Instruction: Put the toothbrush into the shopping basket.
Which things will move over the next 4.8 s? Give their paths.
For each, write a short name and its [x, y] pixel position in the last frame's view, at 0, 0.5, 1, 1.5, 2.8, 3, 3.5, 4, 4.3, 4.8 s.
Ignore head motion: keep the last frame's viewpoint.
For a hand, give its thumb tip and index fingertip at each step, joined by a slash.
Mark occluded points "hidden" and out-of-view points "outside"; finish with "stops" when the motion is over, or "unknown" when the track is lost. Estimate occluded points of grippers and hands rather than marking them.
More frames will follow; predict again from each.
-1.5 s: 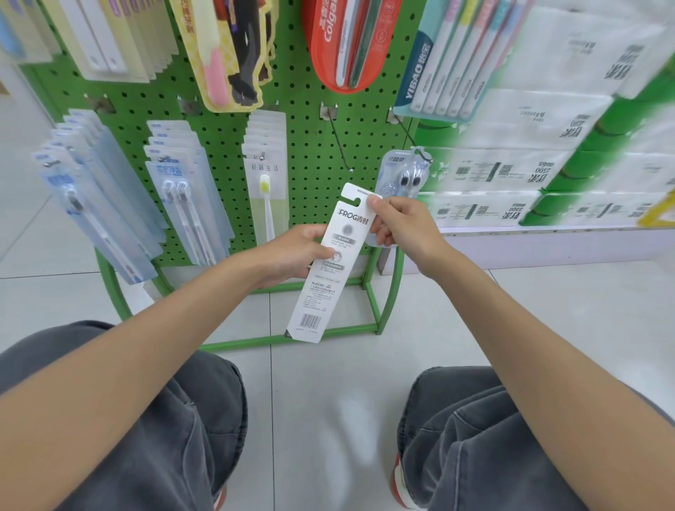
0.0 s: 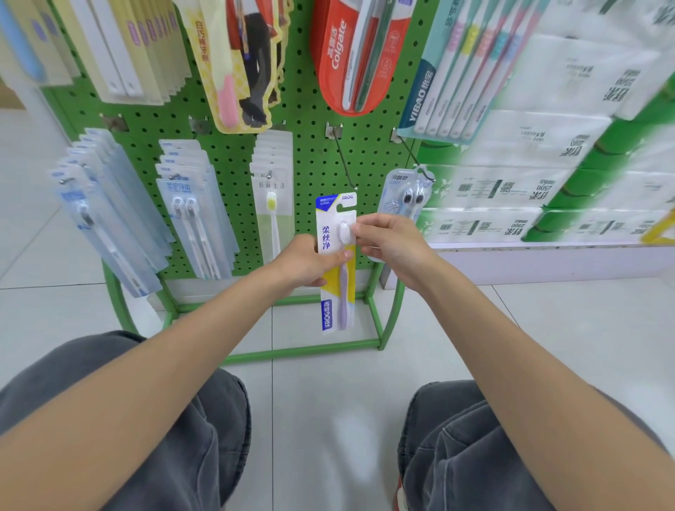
purple toothbrush in white and yellow pack: [337, 261] [332, 237] [337, 219] [357, 216] stops
light blue twin toothbrush pack: [402, 209] [402, 209] [402, 209] [402, 209] [405, 228] [407, 236] [392, 269] [375, 269] [380, 268] [367, 260]
left hand: [351, 251]/[347, 251] [319, 225]/[325, 227] [324, 219]/[345, 205] [328, 230]/[336, 226] [394, 226]/[397, 195] [400, 227]/[402, 199] [388, 249]/[391, 235] [374, 249]/[381, 234] [373, 241]/[379, 229] [361, 229]/[366, 218]
right hand: [350, 229]/[351, 228] [343, 212]/[341, 209] [354, 207]/[354, 202] [365, 220]/[365, 219] [422, 209]/[425, 203] [431, 215]/[432, 209] [409, 235]/[417, 232] [393, 235]/[404, 243] [383, 273]/[384, 263] [368, 339]/[363, 326]

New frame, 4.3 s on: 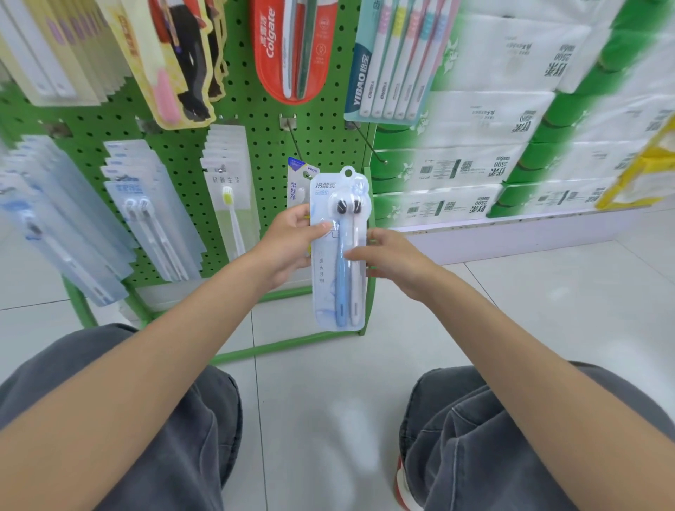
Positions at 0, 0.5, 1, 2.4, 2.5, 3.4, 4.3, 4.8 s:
light blue twin toothbrush pack: [340, 251] [326, 244] [339, 230] [335, 271] [335, 270] [356, 245] [372, 224] [371, 222]
left hand: [330, 225]/[336, 213] [318, 215]/[323, 204] [336, 204]/[311, 162] [328, 247]/[349, 241] [326, 244]/[346, 238] [324, 216]/[324, 211] [355, 227]/[355, 210] [356, 235]/[356, 205]
right hand: [343, 256]/[345, 247] [336, 321]/[331, 309] [329, 311]/[332, 262] [373, 201]/[364, 220] [374, 202]/[368, 217] [354, 234]/[346, 228] [387, 209]/[382, 200] [384, 207]/[387, 203]

